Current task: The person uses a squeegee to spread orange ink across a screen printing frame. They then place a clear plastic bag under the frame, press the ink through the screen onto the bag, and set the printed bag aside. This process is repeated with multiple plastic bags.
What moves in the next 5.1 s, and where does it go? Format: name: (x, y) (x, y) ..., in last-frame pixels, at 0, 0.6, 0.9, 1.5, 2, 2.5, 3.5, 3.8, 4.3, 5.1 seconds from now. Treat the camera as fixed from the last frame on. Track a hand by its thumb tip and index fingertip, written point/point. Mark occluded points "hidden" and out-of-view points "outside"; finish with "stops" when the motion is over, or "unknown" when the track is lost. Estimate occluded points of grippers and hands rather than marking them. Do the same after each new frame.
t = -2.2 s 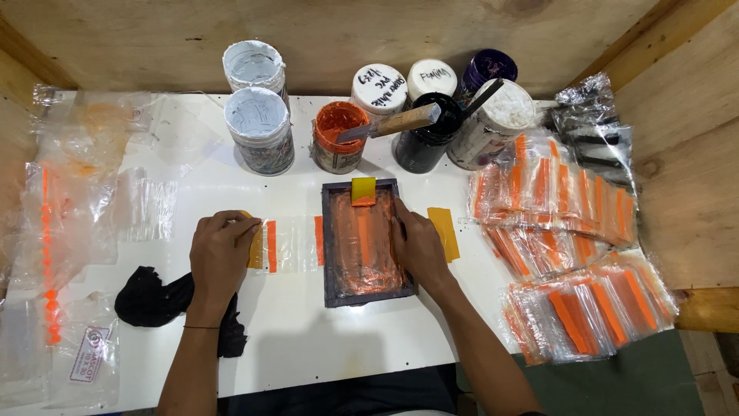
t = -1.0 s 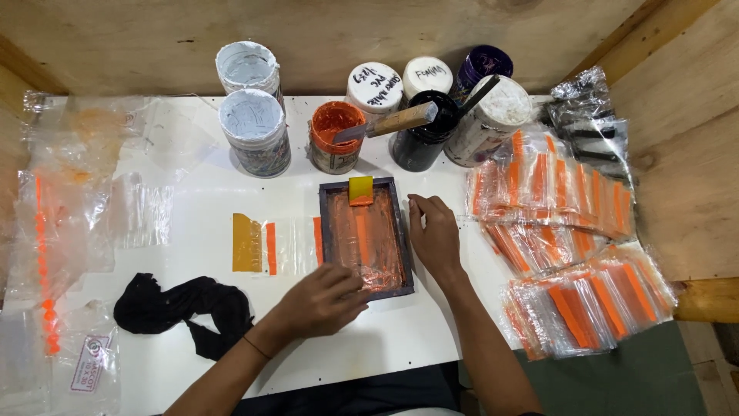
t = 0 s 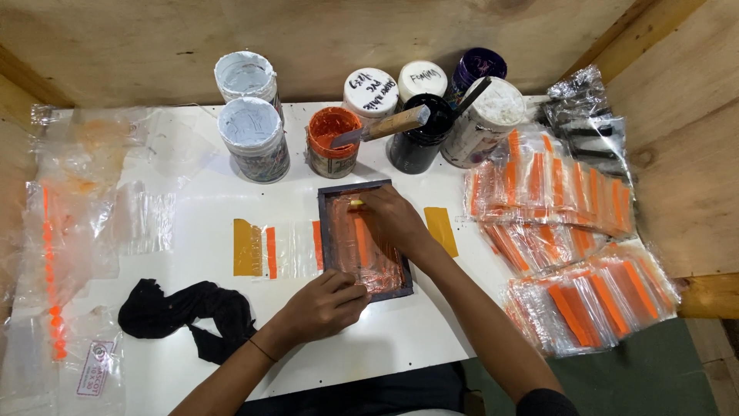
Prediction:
dark screen printing frame: (364, 243) (364, 242) (363, 242) (363, 243) (363, 245) (366, 244) (366, 244) (367, 243) (390, 235) (410, 237)
small yellow squeegee: (357, 205) (359, 236) (361, 262) (366, 228) (356, 195) (396, 188) stops
clear plastic bag with orange stripes: (300, 248) (300, 248) (300, 248) (300, 248) (300, 248) (300, 248) (300, 249) (302, 249) (313, 248) (331, 247)
left hand: (363, 299)/(366, 300) (364, 305)/(366, 303) (366, 305)/(367, 303) (367, 308)/(369, 304) (366, 307)/(369, 302) (359, 306)/(353, 291) (256, 228)/(254, 224) stops
right hand: (364, 212)/(358, 200) (363, 242)/(358, 236) (372, 270)/(364, 261) (373, 234)/(362, 225) (365, 189)/(359, 175) (386, 212)/(393, 192) (390, 214)/(393, 196) (391, 214)/(394, 195) (411, 205)/(410, 183) (435, 206)/(435, 186)

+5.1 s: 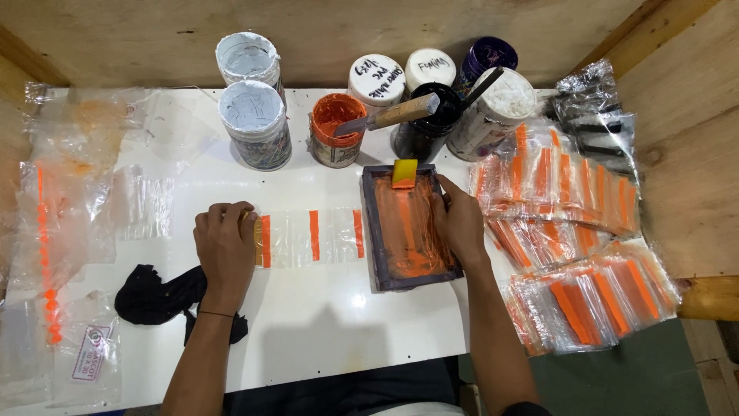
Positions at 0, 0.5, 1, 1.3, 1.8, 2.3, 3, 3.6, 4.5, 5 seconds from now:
small yellow squeegee: (404, 173) (404, 173) (404, 173) (404, 173) (404, 173) (403, 176) (395, 205) (402, 261) (402, 179) (402, 179)
left hand: (251, 214)/(249, 211) (247, 213)/(245, 211) (246, 213)/(245, 211) (245, 213)/(244, 212) (349, 257)/(352, 254) (414, 284)/(423, 282) (411, 284)/(419, 285) (412, 286)/(415, 288) (413, 291)/(416, 290) (408, 280)/(413, 276)
right hand: (438, 197)/(438, 177) (430, 200)/(432, 180) (428, 201)/(432, 180) (427, 201)/(432, 181) (423, 193)/(425, 180) (414, 187)/(411, 173) (404, 209)/(394, 207) (412, 265)/(398, 256) (418, 177)/(414, 162) (425, 192)/(431, 176)

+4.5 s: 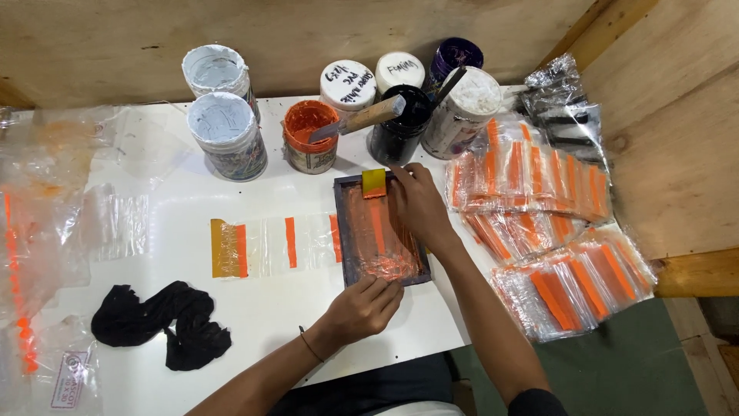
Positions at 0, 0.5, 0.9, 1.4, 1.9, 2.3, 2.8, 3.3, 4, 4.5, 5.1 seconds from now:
dark screen printing frame: (381, 230) (383, 230) (382, 232) (382, 234) (384, 232) (386, 232) (387, 231) (387, 234) (361, 322) (354, 316) (354, 316)
left hand: (398, 293)/(401, 292) (391, 282)/(396, 278) (214, 210)/(220, 193) (213, 211)/(210, 197) (214, 210)/(212, 199) (212, 211)/(214, 200) (212, 210)/(214, 200) (212, 211)/(213, 201) (212, 210)/(214, 202) (214, 203)/(220, 219) (226, 232)/(227, 222)
right hand: (396, 180)/(391, 165) (403, 194)/(408, 178) (405, 195)/(407, 178) (407, 197)/(408, 178) (408, 197)/(411, 177) (409, 196)/(411, 176) (409, 194)/(411, 174) (408, 195)/(411, 175) (322, 285)/(303, 280) (388, 211)/(380, 199) (389, 219)/(387, 210)

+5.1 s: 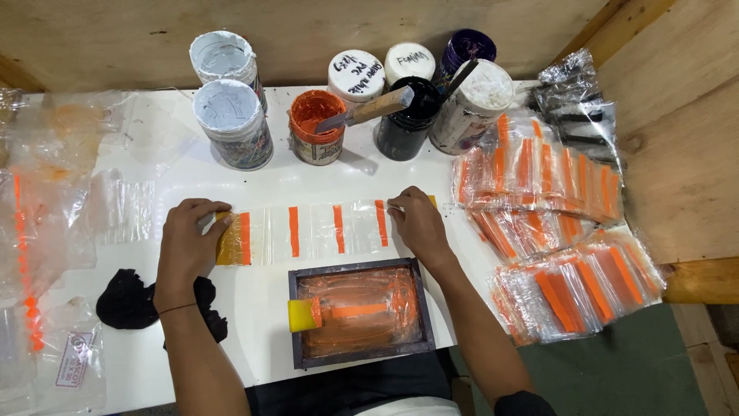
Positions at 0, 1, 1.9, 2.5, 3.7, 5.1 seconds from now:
clear plastic bag with orange stripes: (323, 230) (371, 188) (620, 288) (597, 282) (556, 277) (556, 277)
left hand: (228, 219)/(229, 208) (281, 200)/(288, 188) (546, 313)/(551, 293) (549, 314)/(552, 293) (243, 238)/(245, 225) (128, 244)/(133, 234)
right hand: (393, 211)/(390, 203) (463, 188)/(463, 181) (735, 250)/(717, 243) (675, 251)/(659, 265) (314, 224)/(288, 221) (129, 218)/(129, 214)

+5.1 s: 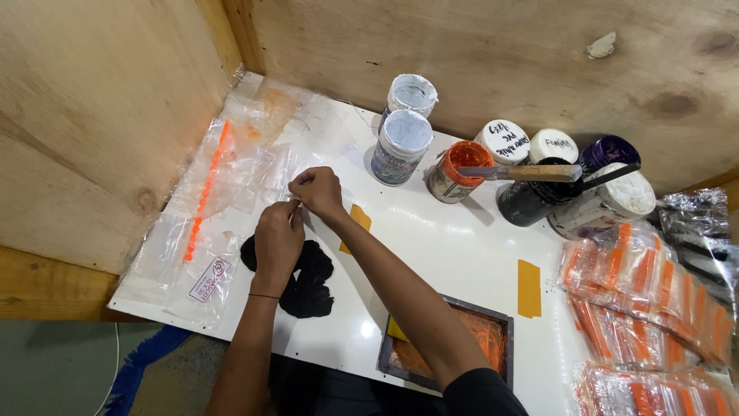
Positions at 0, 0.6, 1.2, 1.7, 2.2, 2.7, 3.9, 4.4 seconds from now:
plain clear plastic bag: (275, 178) (279, 177) (284, 180) (300, 185) (323, 198) (328, 212) (423, 249) (438, 257)
left hand: (294, 209)/(298, 203) (290, 207)/(293, 198) (293, 210)/(290, 192) (293, 210)/(290, 194) (303, 213)/(304, 202) (336, 216)/(318, 178) (364, 223)/(358, 216) (379, 236)/(370, 231)
right hand: (293, 189)/(292, 186) (294, 187)/(302, 175) (296, 168)/(299, 171) (337, 201)/(339, 170) (357, 204)/(359, 197) (334, 196)/(332, 190) (493, 264)/(489, 255) (512, 273)/(511, 267)

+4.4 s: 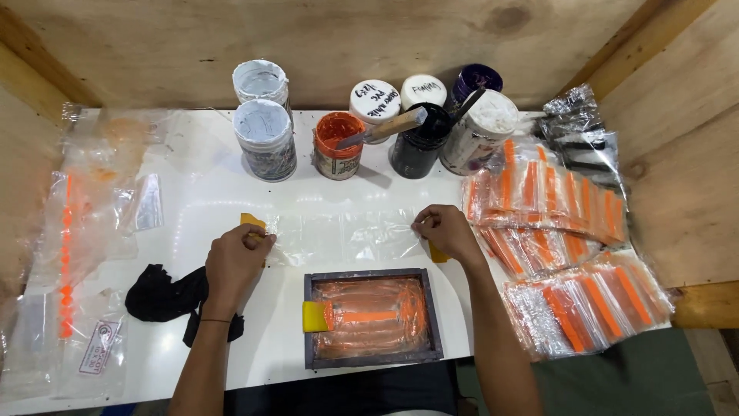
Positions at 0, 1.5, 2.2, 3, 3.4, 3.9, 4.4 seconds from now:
dark screen printing frame: (371, 318) (371, 318) (371, 318) (371, 321) (349, 293) (299, 244) (291, 243)
plain clear plastic bag: (343, 238) (348, 240) (348, 241) (343, 240) (393, 239) stops
left hand: (269, 240)/(262, 238) (278, 252)/(279, 233) (276, 254)/(278, 235) (258, 235)/(260, 226) (231, 223)/(231, 216) (253, 227)/(247, 215) (246, 226)/(245, 214)
right hand: (416, 228)/(415, 223) (424, 243)/(421, 215) (425, 246)/(423, 216) (360, 288)/(355, 276) (362, 255)/(358, 242) (326, 227)/(337, 223) (322, 233)/(329, 227)

